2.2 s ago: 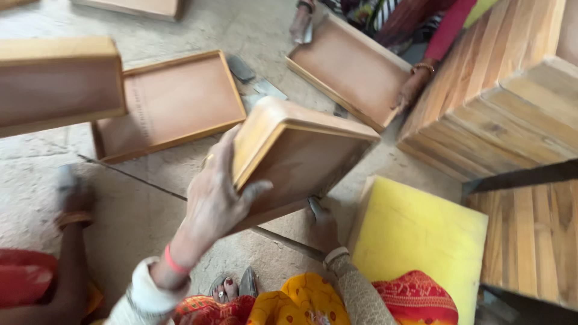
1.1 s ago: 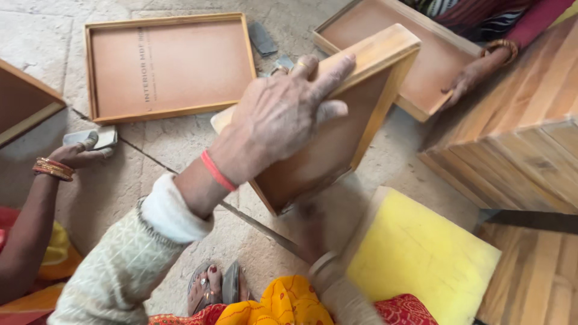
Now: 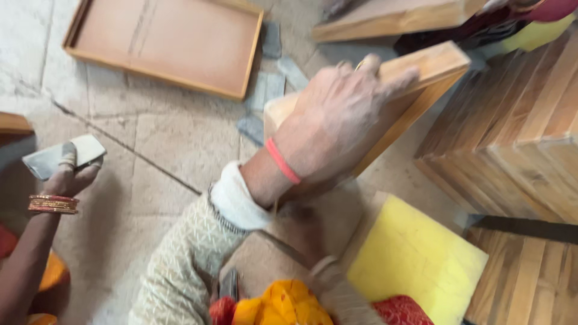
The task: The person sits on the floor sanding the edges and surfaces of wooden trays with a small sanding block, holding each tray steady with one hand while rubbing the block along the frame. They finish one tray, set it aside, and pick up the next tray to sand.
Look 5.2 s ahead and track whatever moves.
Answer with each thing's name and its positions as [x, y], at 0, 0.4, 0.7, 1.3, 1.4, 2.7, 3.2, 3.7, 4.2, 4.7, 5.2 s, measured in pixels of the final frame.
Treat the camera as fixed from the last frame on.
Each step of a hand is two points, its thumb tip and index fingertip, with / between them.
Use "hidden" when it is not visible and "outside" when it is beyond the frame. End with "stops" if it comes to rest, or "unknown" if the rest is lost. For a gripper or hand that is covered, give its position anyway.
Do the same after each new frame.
wooden tray with dark brown base: [361, 131] [362, 132] [363, 135] [364, 134] [366, 133] [353, 158] [354, 162] [347, 174] [341, 175] [337, 170] [304, 171]
small grey sanding block: [327, 195] [336, 190] [290, 213] [321, 199] [352, 186] [297, 204] [247, 239] [271, 232] [319, 204] [360, 181] [287, 214]
left hand: [366, 113]/[409, 64] [360, 116]/[407, 68] [368, 98]/[410, 68] [363, 106]/[406, 71] [368, 106]/[414, 65] [287, 216]/[266, 147] [301, 194]/[287, 168] [350, 189]/[337, 161] [343, 195]/[320, 158] [335, 187]/[310, 157] [293, 173]/[295, 134]
right hand: [295, 218]/[293, 203] [320, 199]/[324, 183] [288, 220]/[287, 205] [312, 213]/[311, 197] [347, 193]/[349, 182] [294, 220]/[291, 197] [244, 255]/[238, 234] [257, 245]/[255, 232] [287, 224]/[289, 205] [357, 190]/[357, 172] [282, 230]/[280, 210]

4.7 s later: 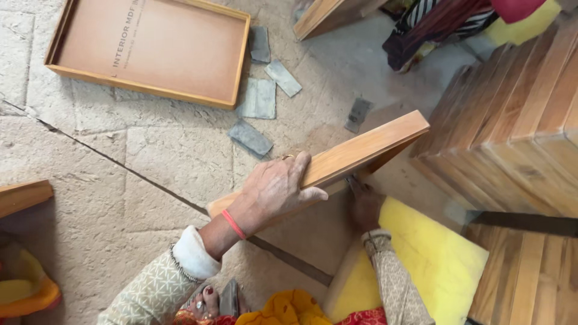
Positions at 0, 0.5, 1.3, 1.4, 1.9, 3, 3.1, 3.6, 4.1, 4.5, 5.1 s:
wooden tray with dark brown base: [325, 176] [292, 178] [290, 177] [290, 177] [290, 177] [297, 170] [298, 171] [300, 167] [301, 168] [300, 170] [291, 171]
small grey sanding block: [352, 182] [280, 220] [337, 188] [324, 197] [348, 183] [239, 229] [278, 211] [249, 216] [249, 218] [313, 198] [274, 211]
left hand: [324, 193]/[298, 163] [281, 181]/[282, 141] [286, 184]/[284, 142] [286, 185]/[283, 143] [287, 183]/[282, 143] [289, 174]/[282, 134] [290, 174]/[282, 134] [291, 174]/[283, 133] [292, 175]/[285, 138] [291, 179]/[286, 136] [285, 179]/[278, 137]
right hand: [350, 192]/[348, 174] [277, 236]/[273, 216] [339, 192]/[339, 175] [332, 196]/[330, 178] [343, 191]/[339, 175] [235, 241]/[229, 221] [269, 220]/[268, 200] [238, 233]/[238, 216] [242, 225]/[243, 215] [303, 202]/[305, 194] [269, 228]/[269, 203]

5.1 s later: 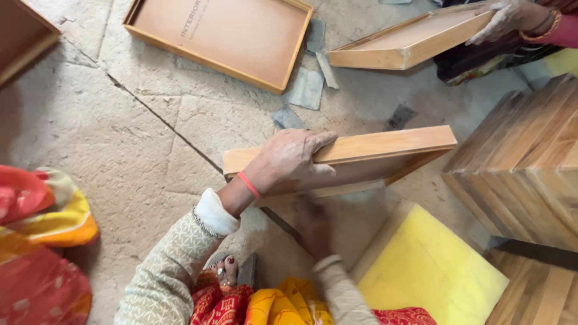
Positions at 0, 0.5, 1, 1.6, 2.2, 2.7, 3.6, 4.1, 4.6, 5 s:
wooden tray with dark brown base: [339, 167] [335, 167] [329, 167] [343, 139] [367, 144] [362, 130] [356, 127] [357, 127] [367, 135] [356, 138]
small grey sanding block: [305, 204] [311, 199] [312, 198] [347, 186] [332, 191] [334, 192] [338, 192] [353, 186] [331, 193] [328, 200]
left hand: [332, 174]/[331, 132] [331, 172]/[331, 133] [245, 172]/[232, 137] [274, 154]/[256, 116] [395, 108]/[437, 66] [413, 99]/[411, 63] [411, 87]/[413, 46] [408, 89]/[412, 46] [416, 109]/[414, 67] [412, 100]/[415, 55]
right hand: [297, 219]/[302, 195] [314, 215]/[309, 201] [303, 213]/[311, 188] [339, 193]/[340, 176] [325, 196]/[326, 178] [293, 207]/[292, 191] [324, 192]/[326, 183] [347, 191]/[345, 174] [317, 203]/[325, 182] [317, 200]/[319, 183]

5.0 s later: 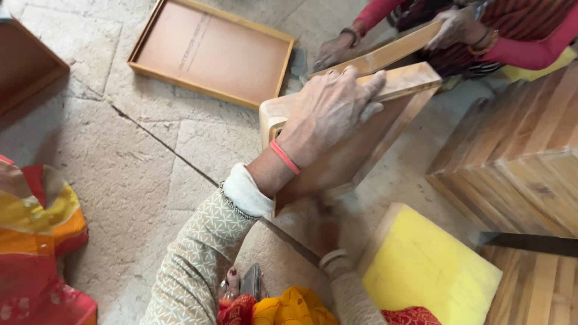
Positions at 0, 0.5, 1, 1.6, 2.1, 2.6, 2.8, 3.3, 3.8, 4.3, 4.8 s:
wooden tray with dark brown base: [339, 140] [332, 145] [350, 169] [354, 168] [303, 184] [278, 180] [279, 187] [270, 195] stops
small grey sanding block: [323, 208] [332, 231] [340, 253] [340, 249] [385, 255] [366, 249] [347, 245] [332, 252] [339, 243] [329, 270] [349, 217]
left hand: [380, 104]/[378, 69] [353, 114]/[358, 62] [330, 158]/[343, 100] [307, 183]/[286, 154] [356, 136]/[363, 97] [348, 159]/[348, 150] [346, 164]/[341, 159] [301, 229]/[303, 198] [295, 243]/[296, 214] stops
right hand: [313, 209]/[314, 192] [315, 235]/[316, 220] [344, 247]/[341, 232] [348, 240]/[336, 239] [394, 256]/[386, 251] [366, 248]/[368, 242] [347, 241]/[347, 239] [331, 244]/[331, 244] [337, 234]/[338, 236] [328, 260]/[328, 263] [347, 213]/[347, 217]

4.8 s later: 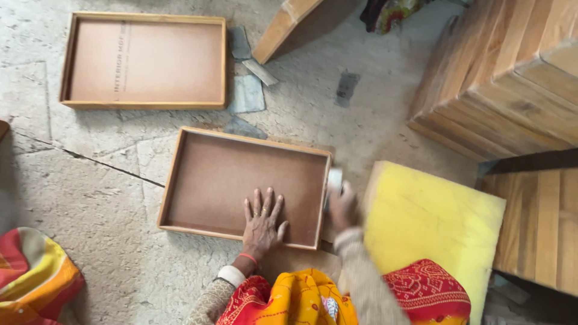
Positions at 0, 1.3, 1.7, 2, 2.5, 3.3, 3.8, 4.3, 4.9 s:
wooden tray with dark brown base: [246, 188] [246, 188] [247, 190] [247, 189] [247, 189] [247, 189] [247, 191] [251, 191] [259, 164]
small grey sanding block: [334, 185] [327, 187] [329, 184] [329, 190] [335, 177] [334, 199] [336, 151] [343, 161] [337, 223]
left hand: [286, 222]/[280, 194] [286, 221]/[279, 193] [286, 224]/[279, 197] [286, 221]/[279, 195] [285, 221]/[278, 195] [285, 224]/[279, 197] [284, 222]/[275, 195] [228, 221]/[188, 227] [209, 160]/[194, 135]
right hand: [330, 182]/[332, 186] [326, 179]/[327, 182] [326, 186]/[329, 191] [327, 191]/[327, 193] [334, 163]/[332, 169] [334, 197]/[334, 196] [331, 140]/[338, 149] [335, 157]/[340, 155] [331, 221]/[334, 221]

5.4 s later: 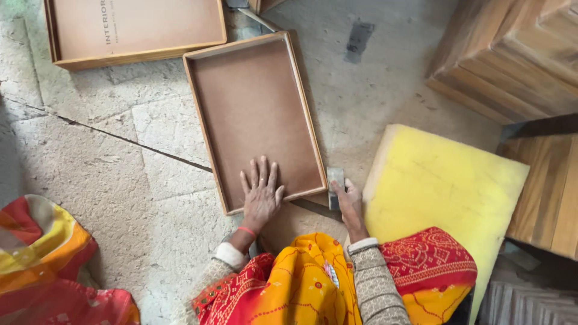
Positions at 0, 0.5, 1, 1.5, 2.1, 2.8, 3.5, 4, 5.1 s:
wooden tray with dark brown base: [256, 122] [259, 136] [260, 137] [260, 138] [261, 137] [259, 135] [263, 138] [264, 141] [259, 131]
small grey sanding block: [336, 187] [330, 202] [324, 153] [316, 95] [329, 161] [328, 175] [314, 105] [312, 71] [312, 178]
left hand: [283, 187]/[272, 160] [286, 198]/[270, 168] [290, 193]/[272, 164] [291, 194]/[272, 166] [293, 194]/[274, 166] [291, 189]/[273, 162] [293, 195]/[276, 168] [294, 198]/[277, 171] [289, 186]/[273, 159]
right hand: [332, 180]/[331, 177] [325, 198]/[325, 199] [321, 150]/[322, 156] [310, 86]/[317, 99] [324, 151]/[324, 155] [324, 164]/[326, 167] [315, 92]/[333, 74] [319, 63]/[335, 41] [309, 184]/[322, 166]

